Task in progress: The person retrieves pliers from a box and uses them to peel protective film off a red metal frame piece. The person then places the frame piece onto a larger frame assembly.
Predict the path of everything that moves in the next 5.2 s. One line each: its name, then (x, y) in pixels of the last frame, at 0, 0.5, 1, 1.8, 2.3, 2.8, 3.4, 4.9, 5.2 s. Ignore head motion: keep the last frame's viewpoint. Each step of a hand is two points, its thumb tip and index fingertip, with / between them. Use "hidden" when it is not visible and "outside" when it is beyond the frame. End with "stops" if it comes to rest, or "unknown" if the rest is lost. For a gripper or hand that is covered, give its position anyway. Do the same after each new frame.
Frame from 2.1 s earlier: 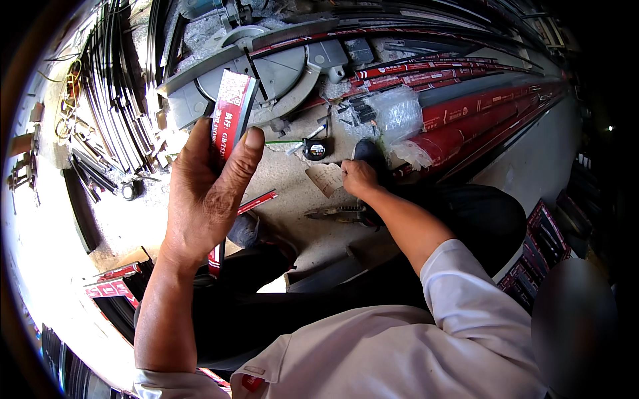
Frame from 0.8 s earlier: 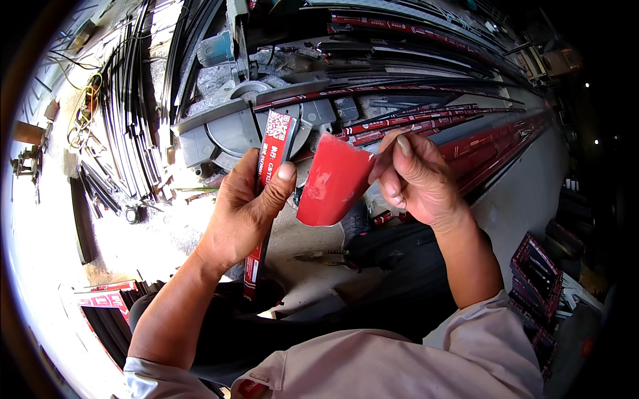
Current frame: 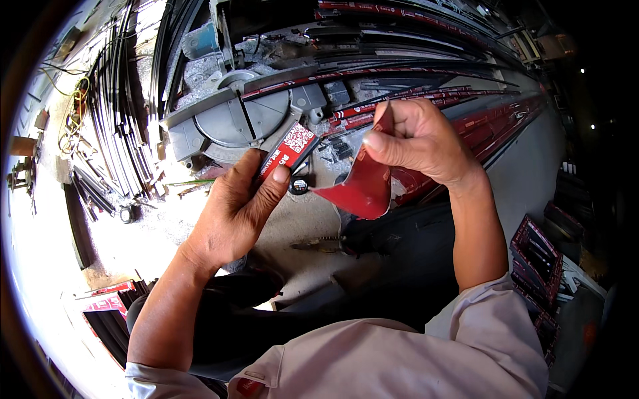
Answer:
short red metal frame piece with QR code: (270, 175) (188, 248) (205, 245) (233, 239) (229, 229) (207, 220) (201, 199) (188, 255) (187, 259)
red card with handwritten back: (364, 180) (336, 199) (300, 146) (296, 155) (290, 144) (262, 124) (248, 97) (247, 104) (246, 104)
pliers: (321, 245) (321, 245) (321, 245) (321, 245) (321, 245) (312, 244) (306, 240) (305, 143) (305, 145)
left hand: (285, 170)/(278, 182) (320, 223)/(293, 221) (276, 164)/(270, 201) (280, 164)/(278, 206) (265, 162)/(259, 196) (231, 145)/(239, 188) (212, 124)/(232, 169) (226, 137)/(236, 171) (225, 137)/(236, 174)
right hand: (367, 141)/(365, 149) (309, 191)/(336, 168) (337, 133)/(346, 147) (319, 135)/(325, 154) (339, 110)/(328, 136) (328, 249)/(324, 232) (312, 247)/(315, 245) (318, 171)/(323, 155) (317, 170)/(328, 161)

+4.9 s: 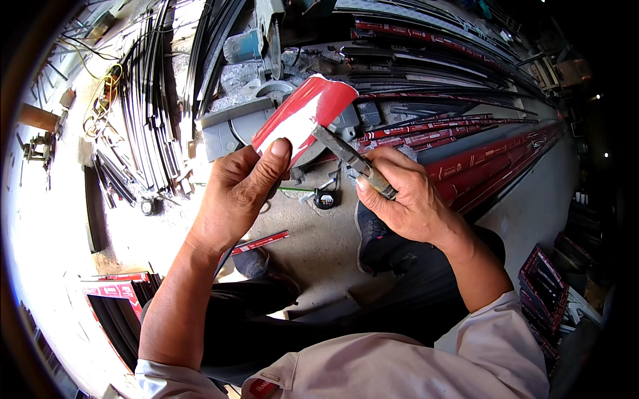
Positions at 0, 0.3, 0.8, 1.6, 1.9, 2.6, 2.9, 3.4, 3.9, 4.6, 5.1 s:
short red metal frame piece with QR code: (228, 254) (225, 258) (226, 261) (229, 261) (258, 238) (329, 183) (324, 184) (249, 151) (89, 265) (110, 295) (123, 314)
red card with handwritten back: (303, 118) (302, 118) (299, 119) (313, 124) (339, 153) (381, 122) (380, 123) (337, 192) (323, 249) (303, 243) (303, 243)
pliers: (354, 162) (354, 163) (353, 167) (382, 114) (404, 109) (448, 114) (446, 113) (354, 147) (318, 231) (301, 233) (339, 240)
left hand: (281, 146)/(283, 179) (281, 146)/(282, 182) (280, 142)/(280, 196) (288, 147)/(287, 189) (314, 174)/(304, 209) (322, 184)/(312, 222) (323, 195)/(307, 223) (296, 163)/(278, 154) unknown
right hand: (360, 188)/(365, 174) (359, 187)/(369, 179) (358, 189)/(367, 183) (370, 153)/(360, 156) (375, 136)/(373, 152) (432, 112)/(418, 113) (427, 113)/(415, 118) (348, 170)/(354, 179) (323, 241)/(330, 238) (309, 240)/(316, 233) (346, 248)/(353, 243)

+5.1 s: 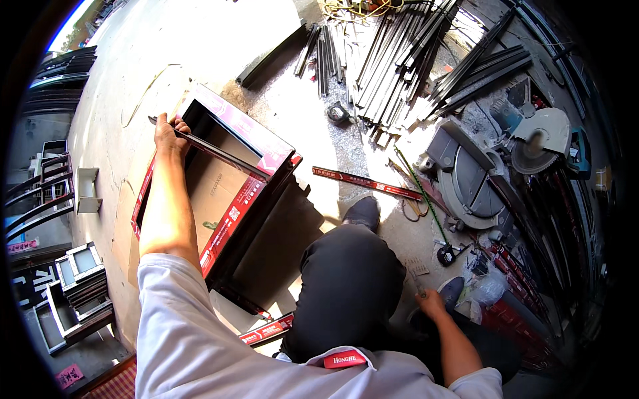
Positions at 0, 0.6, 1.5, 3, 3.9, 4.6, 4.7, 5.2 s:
short red metal frame piece with QR code: (210, 149) (212, 146) (233, 135) (404, 143) (416, 180) (415, 157) (416, 152) (422, 142)
pliers: (418, 286) hidden hidden (402, 252) (400, 257) stops
left hand: (162, 111)/(173, 117) (175, 109)/(181, 115) (213, 105)/(228, 114) (390, 155)/(374, 146) (398, 188)/(400, 175) (404, 150)/(395, 146) (404, 145)/(397, 141) (417, 142)/(406, 135)
right hand: (416, 295)/(421, 297) (411, 288)/(412, 294) (406, 288)/(410, 292) (406, 263)/(410, 259) (445, 192)/(439, 190) (499, 205)/(492, 208) (509, 212)/(503, 215) (515, 217)/(513, 221)

